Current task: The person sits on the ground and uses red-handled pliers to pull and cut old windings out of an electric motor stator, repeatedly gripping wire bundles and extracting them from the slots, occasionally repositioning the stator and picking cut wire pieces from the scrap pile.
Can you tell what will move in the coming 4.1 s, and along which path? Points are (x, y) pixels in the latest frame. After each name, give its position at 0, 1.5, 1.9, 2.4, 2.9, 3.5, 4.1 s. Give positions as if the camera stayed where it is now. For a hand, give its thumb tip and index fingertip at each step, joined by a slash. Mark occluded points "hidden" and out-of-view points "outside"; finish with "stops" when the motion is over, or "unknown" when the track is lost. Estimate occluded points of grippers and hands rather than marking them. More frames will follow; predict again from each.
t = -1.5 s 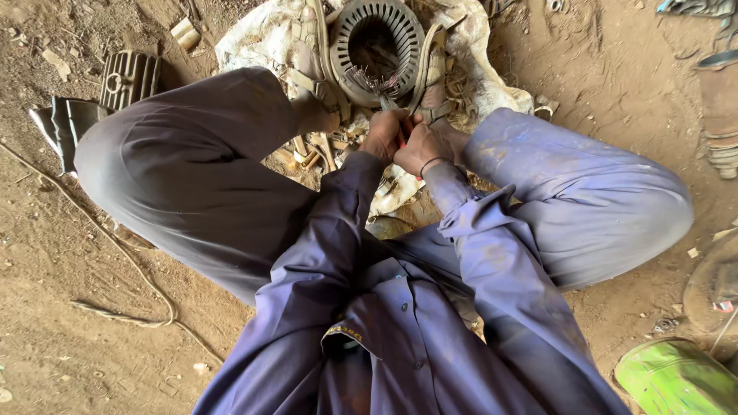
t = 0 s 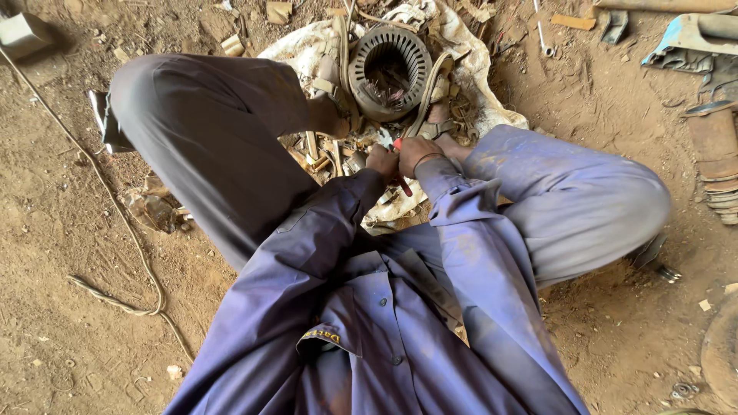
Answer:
red-handled pliers: (393, 146) (396, 141) (396, 143) (394, 140) (379, 137) (386, 136) (398, 152)
left hand: (406, 146)/(393, 155) (396, 152)/(388, 147) (391, 163)/(385, 153) (388, 157)/(386, 145) (374, 149)/(371, 137) (384, 155)/(377, 142) (395, 170)/(387, 157)
right hand: (404, 161)/(406, 154) (405, 163)/(413, 165) (400, 167)/(409, 167) (402, 159)/(400, 158) (371, 146)/(381, 145) (390, 154)/(391, 161) (407, 177)/(407, 179)

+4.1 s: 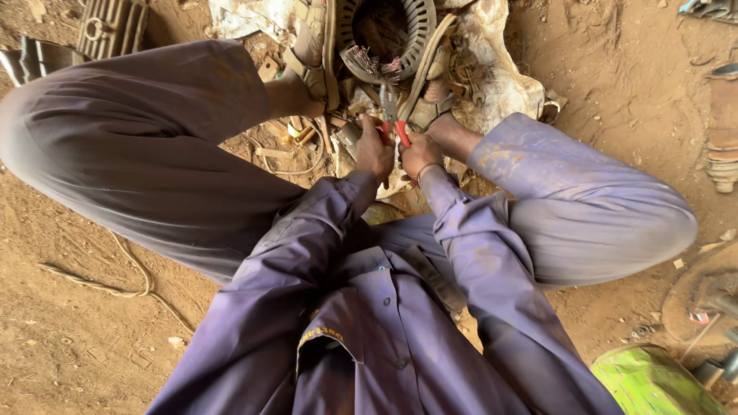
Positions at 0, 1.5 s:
left hand: (388, 138)/(378, 123) (405, 121)/(395, 116)
right hand: (401, 146)/(401, 147) (403, 151)/(418, 118)

